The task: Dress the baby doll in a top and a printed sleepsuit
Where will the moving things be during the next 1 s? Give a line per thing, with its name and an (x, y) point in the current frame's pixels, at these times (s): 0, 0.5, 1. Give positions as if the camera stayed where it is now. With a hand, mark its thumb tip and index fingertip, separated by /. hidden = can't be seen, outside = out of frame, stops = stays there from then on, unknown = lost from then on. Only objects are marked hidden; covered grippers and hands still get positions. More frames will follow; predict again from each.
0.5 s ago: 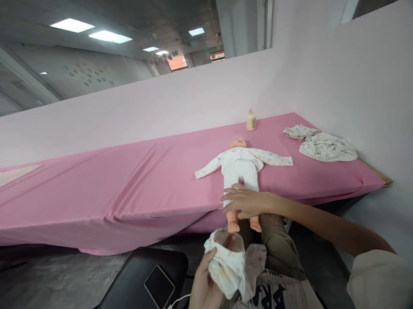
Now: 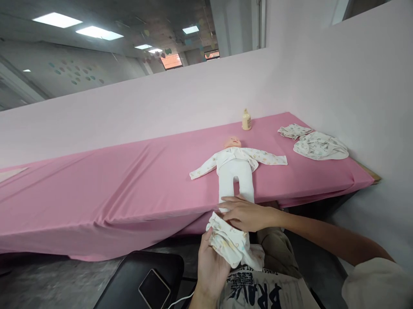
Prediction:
white printed baby pants: (230, 243) (232, 239) (237, 215)
left hand: (217, 225)/(225, 216) (219, 227)/(227, 219) (227, 234)/(228, 222)
right hand: (229, 223)/(226, 230) (226, 244)/(218, 236) (234, 204)/(232, 202)

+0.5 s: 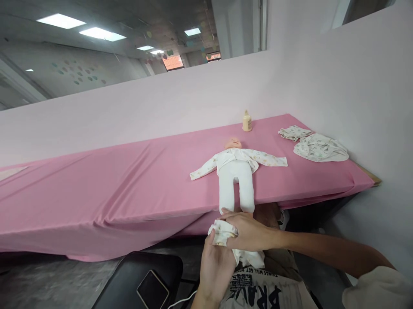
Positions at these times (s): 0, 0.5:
white printed baby pants: (232, 240) (237, 216)
left hand: (219, 227)/(227, 220) (227, 235)/(228, 223)
right hand: (226, 245)/(218, 237) (234, 204)/(232, 203)

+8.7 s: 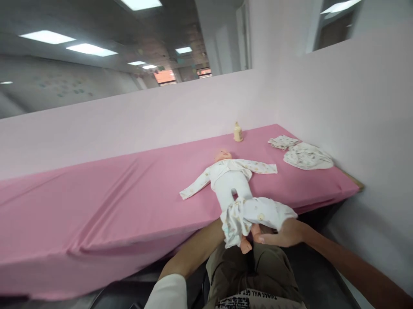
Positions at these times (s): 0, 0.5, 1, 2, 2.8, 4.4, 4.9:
white printed baby pants: (253, 216) (254, 218) (255, 221) (249, 224) (250, 229) (248, 243) (263, 240)

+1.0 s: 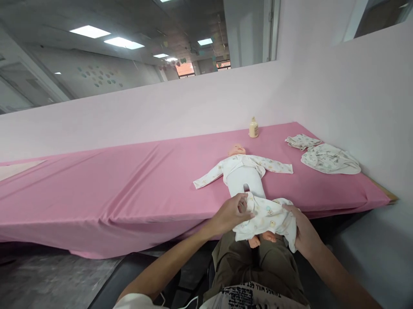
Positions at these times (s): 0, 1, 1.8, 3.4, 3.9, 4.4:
white printed baby pants: (266, 218) (260, 221) (261, 226) (258, 239) (274, 239) (273, 224)
left hand: (251, 212)/(248, 197) (241, 191)/(240, 200) (252, 210)/(251, 204) (273, 200)/(268, 200) (272, 200)/(262, 192) (279, 227)/(266, 200)

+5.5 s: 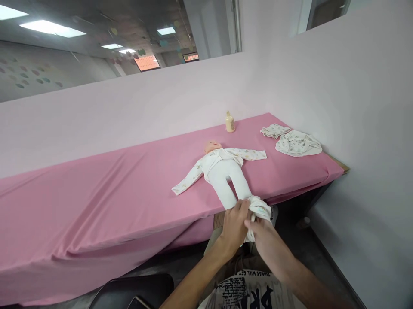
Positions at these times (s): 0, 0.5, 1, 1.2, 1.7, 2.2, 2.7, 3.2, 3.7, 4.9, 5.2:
white printed baby pants: (257, 213) (250, 213) (249, 212) (249, 213) (247, 212) (246, 212) (246, 210) (245, 210) (238, 208) (218, 207) (216, 205)
left hand: (247, 209)/(250, 210) (239, 202)/(241, 205) (238, 203)/(240, 204) (237, 203)/(240, 205) (236, 199)/(238, 201) (232, 193)/(236, 195) (243, 221)/(227, 203) (238, 226)/(231, 208) (229, 216)/(216, 204) (209, 207)/(207, 197) (211, 208)/(207, 194)

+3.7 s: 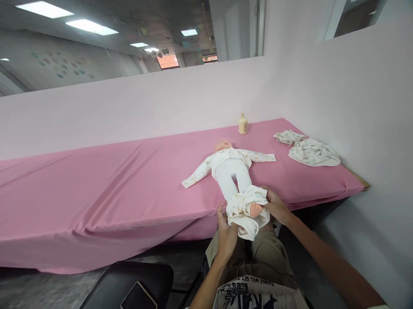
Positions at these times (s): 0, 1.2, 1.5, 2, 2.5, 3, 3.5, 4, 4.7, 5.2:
white printed baby pants: (247, 211) (228, 207) (226, 205) (231, 205) (231, 206) (232, 205) (231, 206) (235, 209) (225, 206) (224, 206)
left hand: (237, 217)/(225, 204) (219, 206)/(217, 196) (221, 207)/(217, 193) (224, 208)/(215, 189) (214, 205)/(215, 201) (217, 209)/(219, 205) (216, 202)/(220, 207) (222, 219)/(221, 218) (209, 191)/(204, 195) (213, 196)/(215, 196)
right hand: (255, 202)/(253, 192) (245, 210)/(235, 209) (239, 202)/(231, 203) (235, 199)/(229, 191) (245, 204)/(244, 202) (243, 187)/(246, 188) (240, 185)/(242, 187) (240, 186)/(241, 188) (239, 188)/(241, 193) (238, 198)/(241, 200)

